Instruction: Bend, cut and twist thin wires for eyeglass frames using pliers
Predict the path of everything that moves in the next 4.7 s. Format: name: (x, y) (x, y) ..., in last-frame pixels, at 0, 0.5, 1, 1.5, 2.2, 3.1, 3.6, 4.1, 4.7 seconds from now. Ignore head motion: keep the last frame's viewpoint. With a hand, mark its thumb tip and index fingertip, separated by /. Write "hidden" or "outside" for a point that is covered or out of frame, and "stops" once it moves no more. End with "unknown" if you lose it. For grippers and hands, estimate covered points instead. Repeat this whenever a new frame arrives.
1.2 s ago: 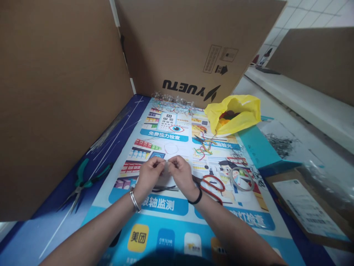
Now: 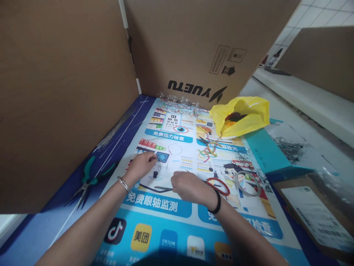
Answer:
thin silver wire piece: (159, 160) (158, 159) (172, 168) (172, 167) (170, 165) (171, 163) (172, 164) (158, 158) (157, 157)
left hand: (156, 160)/(158, 161) (155, 158)/(158, 159) (167, 174)/(170, 175) (168, 174)/(170, 176) (162, 168)/(166, 169) (172, 166)/(169, 168) (172, 166)/(169, 169) (158, 159)/(156, 158) (155, 159)/(155, 157)
right hand: (174, 191)/(176, 189) (176, 180)/(174, 182) (178, 172)/(176, 176) (178, 172)/(176, 175) (176, 168)/(172, 170) (174, 164)/(174, 164) (174, 165)/(175, 165) (173, 188)/(173, 182) (176, 188)/(178, 190)

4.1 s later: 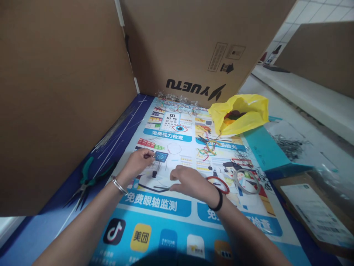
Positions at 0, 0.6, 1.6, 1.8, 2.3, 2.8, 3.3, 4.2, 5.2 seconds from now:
thin silver wire piece: (157, 157) (156, 157) (171, 166) (171, 167) (168, 166) (168, 164) (169, 164) (158, 158) (173, 171)
left hand: (156, 159)/(155, 157) (154, 158)/(154, 157) (167, 175)/(166, 177) (165, 175)/(167, 176) (161, 168)/(166, 169) (167, 164)/(165, 165) (169, 164)/(166, 166) (155, 159)/(157, 159) (170, 179)/(171, 180)
right hand: (172, 187)/(173, 181) (175, 187)/(177, 190) (181, 173)/(178, 176) (179, 172)/(176, 175) (175, 170)/(172, 173) (169, 167)/(171, 168) (170, 165)/(172, 167) (175, 190)/(176, 189) (178, 176)/(177, 180)

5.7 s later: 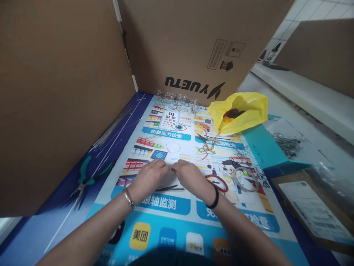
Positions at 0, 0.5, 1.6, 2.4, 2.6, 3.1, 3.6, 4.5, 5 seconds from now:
thin silver wire piece: (170, 166) (169, 164) (167, 161) (156, 157) (157, 157) (156, 157) (156, 157) (155, 153) (153, 150)
red-handled scissors: (211, 183) (211, 183) (211, 183) (211, 183) (211, 183) (203, 184) (207, 188) (219, 184) (219, 184)
left hand: (164, 173)/(167, 173) (165, 166)/(166, 167) (164, 160)/(162, 162) (153, 158)/(154, 159) (153, 157)/(154, 159) (152, 159)/(153, 160) (152, 159)/(151, 160) (154, 154)/(154, 155) (153, 151)/(152, 156)
right hand: (177, 170)/(174, 174) (173, 165)/(172, 165) (170, 169)/(171, 167) (173, 186)/(175, 188) (175, 188)/(177, 191) (205, 188)/(201, 178) (209, 189)/(204, 181) (215, 143)/(209, 140) (211, 141)/(207, 141)

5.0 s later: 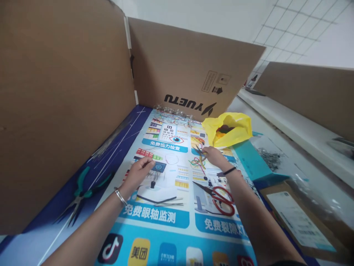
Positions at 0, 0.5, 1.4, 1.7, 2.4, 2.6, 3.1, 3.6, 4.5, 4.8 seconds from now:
thin silver wire piece: (155, 162) (154, 161) (161, 168) (165, 171) (174, 162) stops
small yellow-handled pliers: (201, 152) (196, 155) (183, 162) (174, 170) (181, 160) (182, 161) (183, 162) (181, 163) stops
left hand: (155, 162)/(154, 167) (152, 160)/(154, 163) (160, 165)/(160, 167) (165, 168)/(164, 170) (174, 162)/(175, 162) stops

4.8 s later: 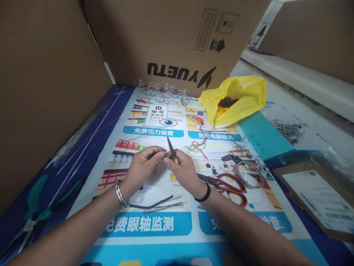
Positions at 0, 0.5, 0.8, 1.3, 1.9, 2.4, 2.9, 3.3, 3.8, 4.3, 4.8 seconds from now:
thin silver wire piece: (165, 154) (165, 154) (165, 154) (155, 148) (153, 150) (155, 152) (155, 152) (155, 151) (157, 153) (157, 151) (153, 147)
left hand: (165, 153)/(166, 153) (165, 153)/(166, 155) (165, 153)/(165, 155) (152, 142)/(153, 147) (151, 142)/(152, 148) (154, 143)/(154, 150) (154, 144)/(154, 150) (154, 144)/(154, 150) (155, 148)/(157, 154) (154, 146)/(159, 149) (149, 142)/(152, 149)
right hand: (166, 159)/(167, 160) (165, 159)/(167, 161) (165, 159)/(167, 161) (171, 153)/(171, 153) (176, 153)/(172, 149) (175, 154)/(172, 151) (175, 155)/(172, 152) (175, 155)/(176, 158) (174, 161)/(177, 162) (176, 157)/(178, 158) (177, 153)/(176, 149)

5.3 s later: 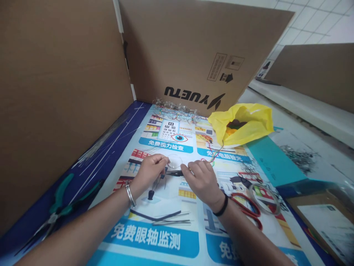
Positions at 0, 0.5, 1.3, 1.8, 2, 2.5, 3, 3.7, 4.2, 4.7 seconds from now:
thin silver wire piece: (168, 166) (167, 168) (167, 167) (170, 168) (172, 169) (168, 161) (170, 163) (169, 165) (180, 170) (183, 173)
small yellow-handled pliers: (179, 173) (177, 175) (177, 175) (177, 177) (179, 178) (186, 167) (181, 171) (182, 171) (190, 164) (188, 166)
left hand: (168, 159)/(169, 165) (169, 161)/(168, 169) (168, 159)/(170, 165) (171, 164)/(174, 166) (171, 167)/(176, 168) (166, 157)/(168, 158) (169, 161)/(170, 165) (169, 161)/(169, 166) (177, 176)/(175, 179) (178, 177)/(177, 176)
right hand: (186, 171)/(181, 167) (184, 172)/(180, 169) (182, 173)/(181, 172) (181, 179)/(182, 180) (180, 180)/(181, 179) (184, 171)/(185, 172) (181, 174)/(181, 175) (184, 174)/(184, 175) (188, 167)/(189, 172) (187, 169)/(186, 170)

